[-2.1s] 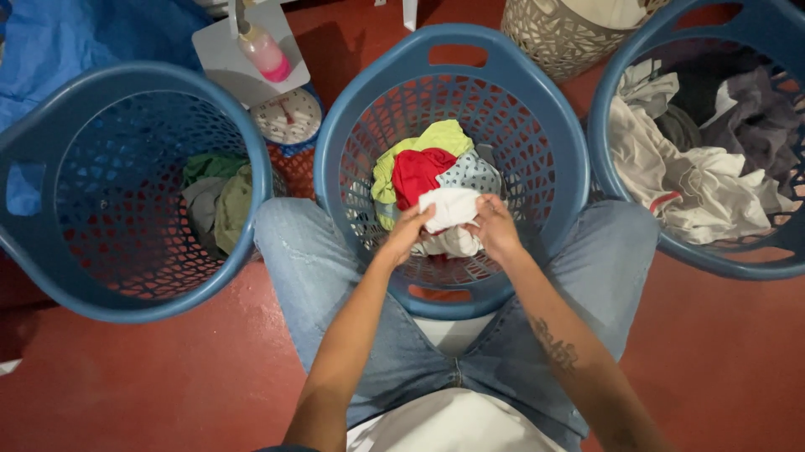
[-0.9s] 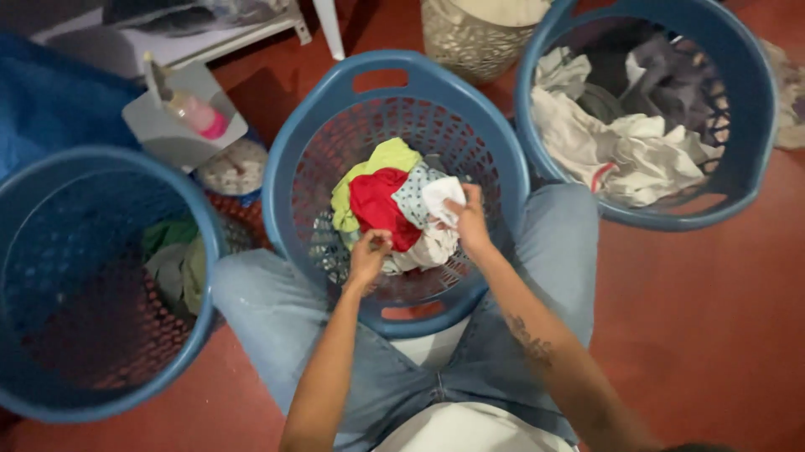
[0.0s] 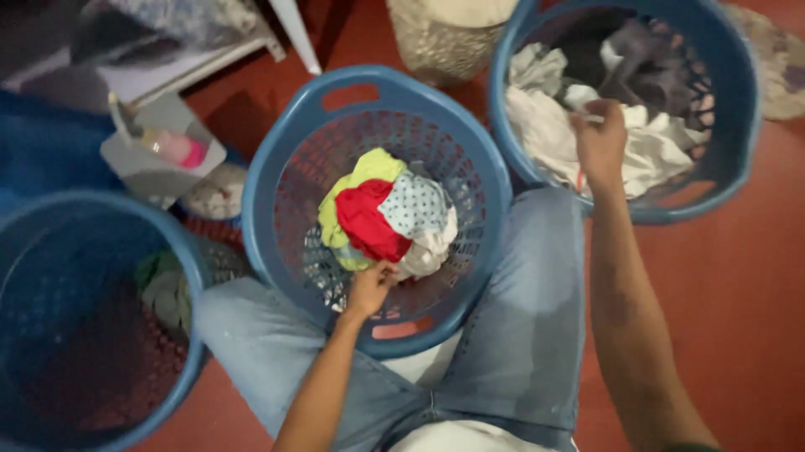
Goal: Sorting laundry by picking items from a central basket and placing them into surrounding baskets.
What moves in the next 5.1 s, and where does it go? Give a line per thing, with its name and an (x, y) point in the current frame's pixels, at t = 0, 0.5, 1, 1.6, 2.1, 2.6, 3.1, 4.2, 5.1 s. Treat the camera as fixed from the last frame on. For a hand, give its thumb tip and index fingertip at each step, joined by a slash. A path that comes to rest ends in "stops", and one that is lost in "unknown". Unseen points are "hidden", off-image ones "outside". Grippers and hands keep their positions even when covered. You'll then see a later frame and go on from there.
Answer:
pale blue dotted garment: (414, 205) (414, 205) (405, 196) (388, 243) (371, 240) (385, 246) (385, 257) (390, 263) (392, 280)
left hand: (395, 277)/(397, 271) (392, 272)/(395, 269) (384, 259)/(388, 256) (350, 236)/(380, 250) (394, 261)/(387, 251) (386, 258)/(380, 260) (359, 247)/(359, 235) (374, 248)/(378, 244) (386, 255)/(383, 243)
right hand: (573, 113)/(592, 102) (395, 232)/(396, 212) (397, 231)/(397, 221) (387, 226)/(383, 227) (387, 237)/(394, 232) (396, 250)/(397, 237) (392, 247)/(393, 234) (393, 222)/(391, 229) (377, 254)/(378, 243)

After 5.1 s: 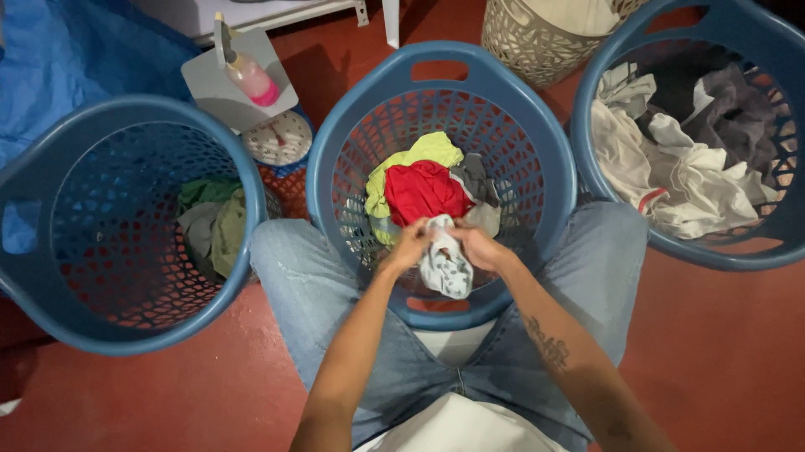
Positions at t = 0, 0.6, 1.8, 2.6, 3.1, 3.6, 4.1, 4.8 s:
pale blue dotted garment: (444, 257) (441, 213) (454, 161) (477, 167) (494, 160) (612, 125) (646, 124) (646, 124)
red garment: (424, 192) (424, 192) (424, 192) (424, 192) (424, 192) (424, 192) (424, 192) (415, 169)
left hand: (445, 231)/(441, 220) (424, 199)/(414, 189) (418, 174)/(421, 169) (471, 190)/(464, 170) (508, 148)/(499, 122) (666, 127)/(649, 80) (545, 131)/(549, 131) (406, 214)/(409, 212)
right hand: (436, 228)/(436, 220) (473, 206)/(463, 193) (494, 167)/(506, 150) (533, 131)/(504, 133) (494, 189)/(531, 135) (631, 140)/(683, 136) (620, 145)/(639, 128) (444, 221)/(442, 211)

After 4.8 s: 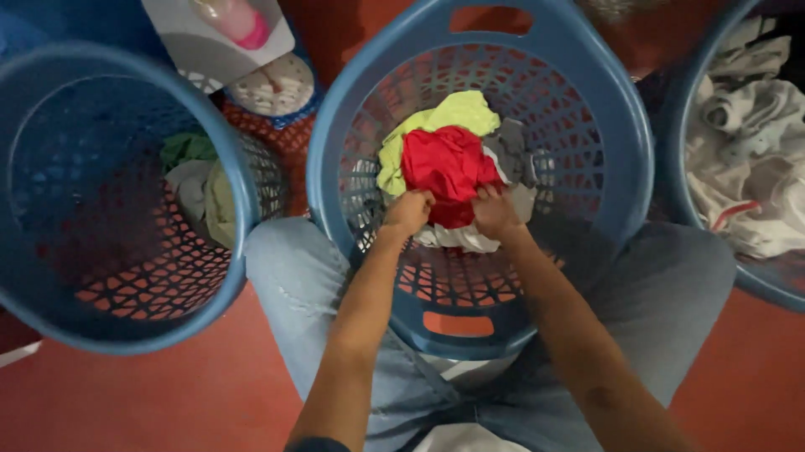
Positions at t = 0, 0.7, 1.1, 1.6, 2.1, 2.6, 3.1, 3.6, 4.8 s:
red garment: (448, 172) (491, 190) (485, 204) (503, 230) (499, 221) (497, 240) (495, 261) (463, 244) (440, 258)
left hand: (429, 209)/(432, 204) (446, 182)/(456, 162) (432, 185)/(431, 173) (428, 142)/(443, 153) (419, 153)/(409, 170) (419, 182)/(409, 202) (439, 254)/(475, 258) (413, 245)/(431, 255) (388, 196)/(381, 185)
right hand: (471, 214)/(470, 201) (555, 176)/(566, 145) (563, 197)/(557, 189) (569, 234)/(558, 208) (603, 186)/(581, 197) (581, 223)/(574, 225) (541, 231)/(553, 229) (505, 225)/(512, 201) (411, 378)/(403, 361)

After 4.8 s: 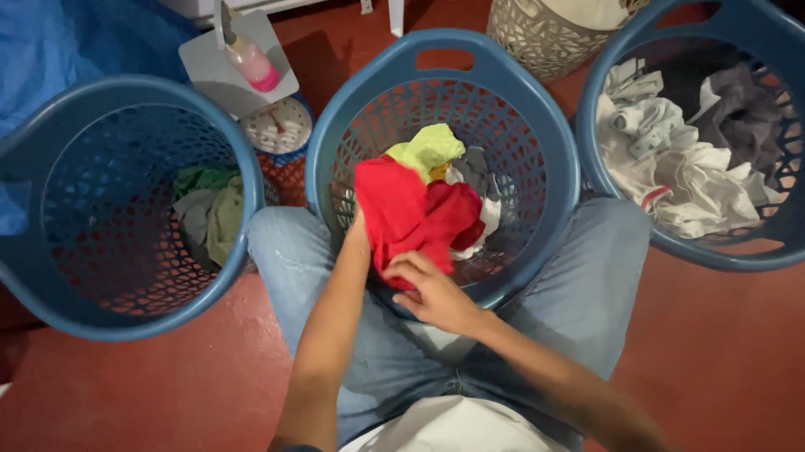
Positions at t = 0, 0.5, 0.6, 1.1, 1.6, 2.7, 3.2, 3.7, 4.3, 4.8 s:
red garment: (414, 217) (408, 182) (403, 181) (438, 154) (449, 199) (475, 203) (448, 198) (451, 203) (454, 206) (459, 205)
left hand: (372, 183)/(366, 173) (362, 157)/(358, 134) (362, 149)/(358, 124) (370, 134)/(371, 100) (431, 194)/(435, 172) (471, 226)/(475, 217) (400, 188)/(409, 187) (444, 219)/(440, 197) (428, 218)/(434, 204) (468, 244)/(473, 231)
right hand: (391, 300)/(384, 281) (466, 199)/(456, 184) (476, 173)/(477, 174) (512, 168)/(515, 154) (462, 197)/(460, 191) (482, 174)/(453, 169) (484, 189)/(504, 149) (446, 237)/(453, 182) (469, 203)/(487, 188) (435, 228)/(427, 218)

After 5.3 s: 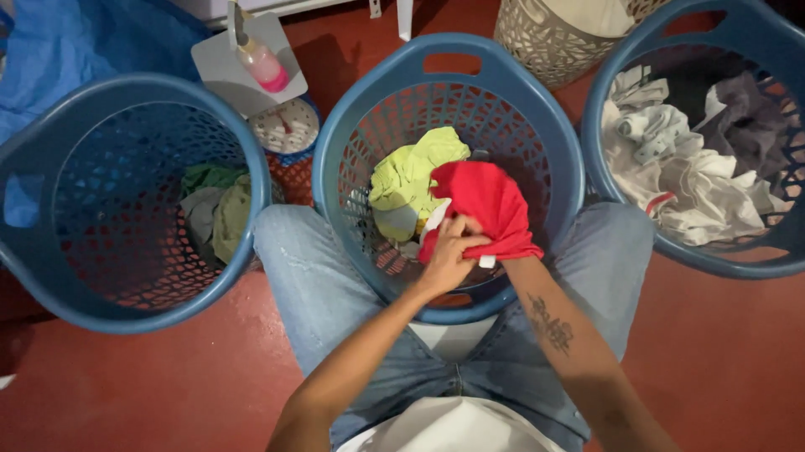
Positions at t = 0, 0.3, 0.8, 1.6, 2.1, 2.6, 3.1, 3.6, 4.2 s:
red garment: (484, 210) (479, 217) (448, 214) (413, 197) (442, 222) (404, 211) (433, 224) (431, 207) (421, 212)
left hand: (477, 257)/(490, 242) (478, 247)/(477, 246) (424, 178)/(421, 186) (426, 188)/(416, 177) (386, 211)/(393, 204) (405, 188)/(419, 195) (388, 178)/(440, 198) (399, 187)/(399, 185) (414, 211)/(388, 200)
right hand: (460, 227)/(452, 219) (523, 239)/(511, 231) (470, 187)/(458, 183) (439, 228)/(452, 195) (484, 188)/(488, 180) (453, 209)/(452, 206) (452, 212)/(443, 203) (501, 181)/(492, 169) (460, 213)/(462, 193)

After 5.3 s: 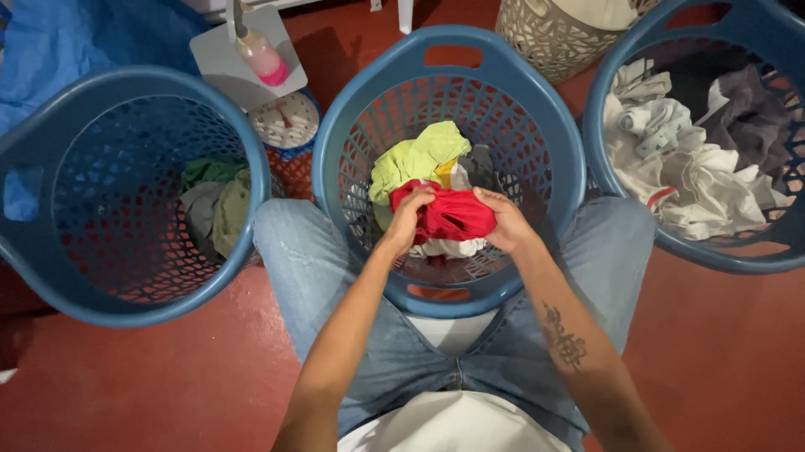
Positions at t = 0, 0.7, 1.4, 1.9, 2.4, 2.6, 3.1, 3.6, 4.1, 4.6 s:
red garment: (447, 212) (446, 206) (434, 231) (453, 214) (453, 215) (454, 205) (435, 211) (463, 205) (464, 197) (471, 152)
left hand: (438, 197)/(445, 195) (423, 196)/(416, 167) (422, 223)/(435, 206) (457, 233)/(442, 194) (432, 188)/(431, 186) (456, 240)/(447, 229) (395, 209)/(397, 206) (419, 219)/(410, 205) (472, 201)/(473, 196) (428, 174)/(424, 160)
right hand: (471, 187)/(460, 191) (493, 190)/(493, 187) (433, 222)/(433, 210) (469, 198)/(466, 187) (477, 206)/(479, 195) (490, 189)/(485, 180) (489, 212)/(481, 198) (525, 182)/(525, 178) (468, 202)/(461, 177) (514, 133)/(516, 127)

